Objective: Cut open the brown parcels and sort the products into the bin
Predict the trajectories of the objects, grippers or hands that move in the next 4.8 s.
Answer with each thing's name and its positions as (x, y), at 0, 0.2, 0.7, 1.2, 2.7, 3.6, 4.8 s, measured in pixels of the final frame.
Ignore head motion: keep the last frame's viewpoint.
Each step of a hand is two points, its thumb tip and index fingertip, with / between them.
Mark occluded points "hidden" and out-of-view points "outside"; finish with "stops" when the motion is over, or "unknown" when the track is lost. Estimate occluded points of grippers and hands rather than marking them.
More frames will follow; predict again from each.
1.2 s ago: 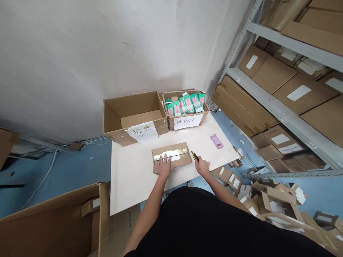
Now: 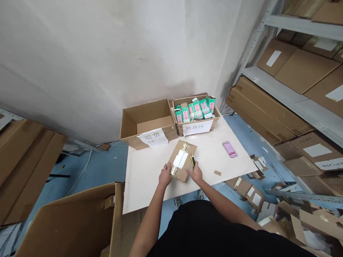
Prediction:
flat brown taped parcel: (181, 160) (182, 158) (187, 157) (195, 162) (196, 163) (190, 158) (161, 169)
yellow and black utility knife: (192, 161) (197, 154) (208, 156) (212, 146) (215, 162) (208, 156) (163, 157)
left hand: (168, 177)/(170, 162) (175, 181)/(174, 168) (186, 173)/(186, 157) (196, 169)/(190, 159) (186, 163)/(181, 157) (174, 166)/(173, 164) (157, 180)/(155, 163)
right hand: (187, 169)/(193, 161) (192, 161)/(198, 154) (203, 162)/(208, 159) (212, 148)/(212, 144) (211, 166)/(215, 162) (207, 154)/(205, 156) (161, 159)/(163, 159)

